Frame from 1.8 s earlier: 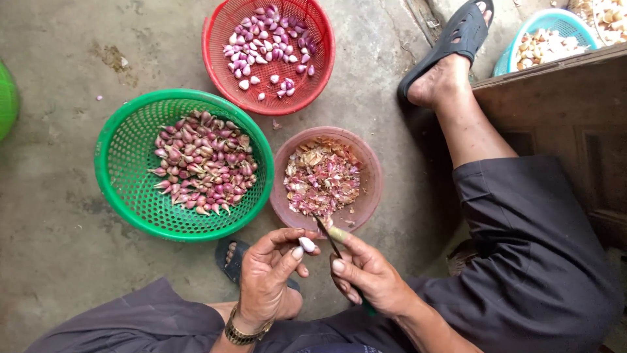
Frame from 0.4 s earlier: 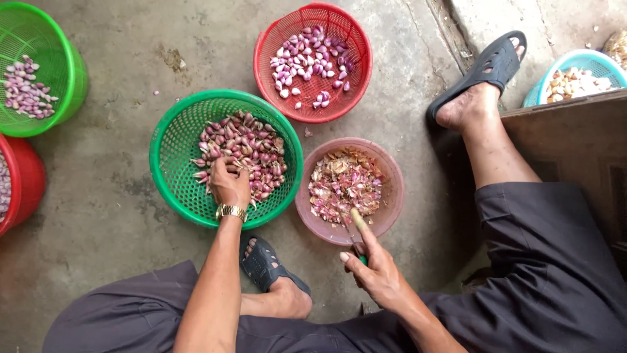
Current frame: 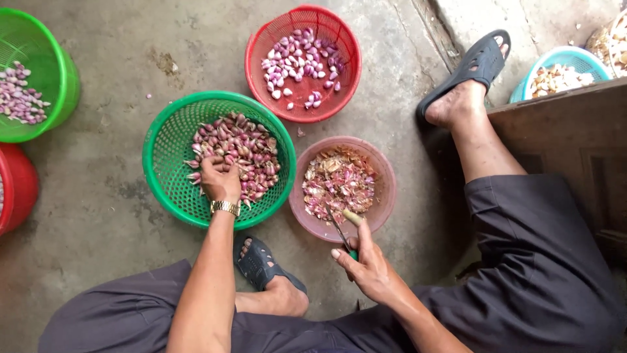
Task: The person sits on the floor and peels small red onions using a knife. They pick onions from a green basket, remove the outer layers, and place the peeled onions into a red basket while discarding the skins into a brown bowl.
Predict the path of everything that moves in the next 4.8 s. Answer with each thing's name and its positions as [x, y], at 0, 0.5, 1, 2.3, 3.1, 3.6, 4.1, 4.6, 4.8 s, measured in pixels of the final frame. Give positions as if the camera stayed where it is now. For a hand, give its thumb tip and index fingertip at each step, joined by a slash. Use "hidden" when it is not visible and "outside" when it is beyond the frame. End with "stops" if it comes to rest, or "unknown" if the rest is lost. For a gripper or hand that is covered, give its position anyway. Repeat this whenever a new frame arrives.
green-handled knife: [348, 245] [345, 242] [362, 242] [348, 265] [356, 259] [352, 264] [350, 264] [364, 250] [354, 265]
small red onion with two cloves: hidden [232, 157] [334, 253] [324, 249] [334, 237] [324, 237] [326, 244] [326, 235] [328, 240]
left hand: [233, 167]/[220, 160] [242, 164]/[230, 154] [333, 266]/[342, 249] [325, 259]/[320, 243] [331, 246]/[333, 230] [326, 246]/[323, 231] [333, 252]/[328, 240] [326, 250]/[326, 228] [326, 252]/[325, 229]
right hand: [337, 253]/[344, 215] [340, 253]/[344, 207] [343, 256]/[354, 201] [346, 278]/[331, 242] [351, 261]/[340, 235] [348, 272]/[337, 230] [345, 267]/[336, 240] [358, 257]/[349, 229] [351, 272]/[337, 228]

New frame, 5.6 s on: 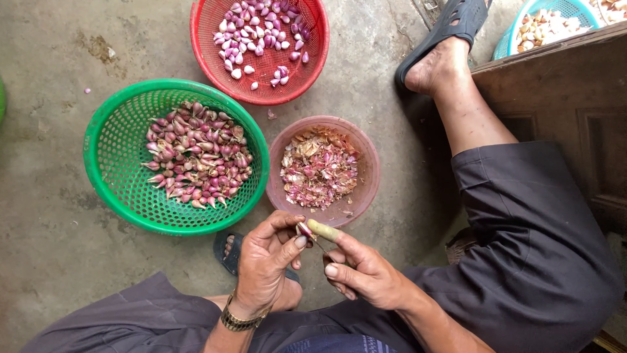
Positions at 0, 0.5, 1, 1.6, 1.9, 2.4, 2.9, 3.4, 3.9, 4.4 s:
green-handled knife: [330, 260] [331, 260] [336, 253] [337, 251] [334, 254] [333, 256] [337, 246] [335, 247] [339, 247] [335, 252]
right hand: [329, 270]/[311, 225] [329, 272]/[312, 225] [333, 263]/[315, 226] [333, 261]/[320, 220] [327, 265]/[315, 221] [327, 263]/[312, 224] [334, 255]/[321, 217] [332, 256]/[320, 219] [334, 254]/[322, 217] [329, 257]/[315, 215]

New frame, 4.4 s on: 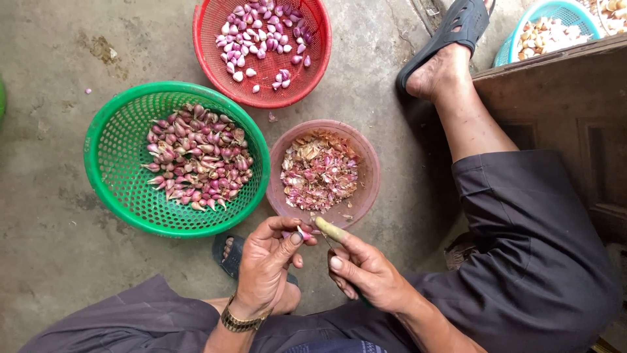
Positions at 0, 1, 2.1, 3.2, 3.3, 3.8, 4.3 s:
green-handled knife: [338, 257] [337, 259] [344, 229] [337, 249] [338, 248] [338, 254] [339, 270]
small red onion with two cloves: [302, 234] [303, 234] [285, 213] hidden hidden hidden hidden
small red onion: hidden hidden hidden hidden hidden [259, 162] [300, 236]
left hand: [299, 241]/[298, 222] [310, 249]/[303, 223] [271, 212]/[283, 204] [242, 186]/[234, 180] [243, 189]/[236, 181] [255, 165]/[259, 155] [300, 249]/[299, 225]
right hand: [332, 262]/[318, 219] [332, 266]/[317, 228] [340, 238]/[333, 201] [322, 243]/[320, 200] [323, 243]/[321, 199] [325, 248]/[314, 208] [331, 271]/[314, 223]

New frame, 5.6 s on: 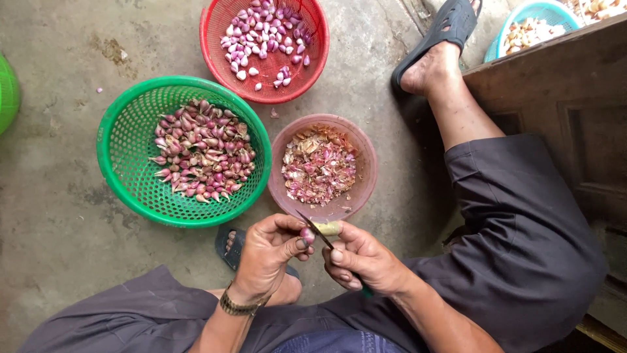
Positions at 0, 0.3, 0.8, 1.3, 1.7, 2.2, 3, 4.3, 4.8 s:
small red onion: [307, 235] [309, 222] [294, 222] [306, 239] [298, 222] [304, 228] [304, 229] [304, 232] [303, 235]
left hand: [305, 243]/[301, 227] [309, 233]/[309, 214] [295, 235]/[288, 214] [306, 248]/[302, 235] [293, 231]/[289, 217] [296, 236]/[294, 220] [300, 241]/[297, 219] [305, 245]/[300, 227] [306, 247]/[298, 232]
right hand: [333, 254]/[315, 233] [331, 246]/[317, 218] [329, 251]/[314, 209] [329, 255]/[311, 225] [331, 252]/[313, 212] [334, 251]/[312, 219] [333, 254]/[313, 225] [330, 259]/[311, 224] [327, 261]/[308, 227]

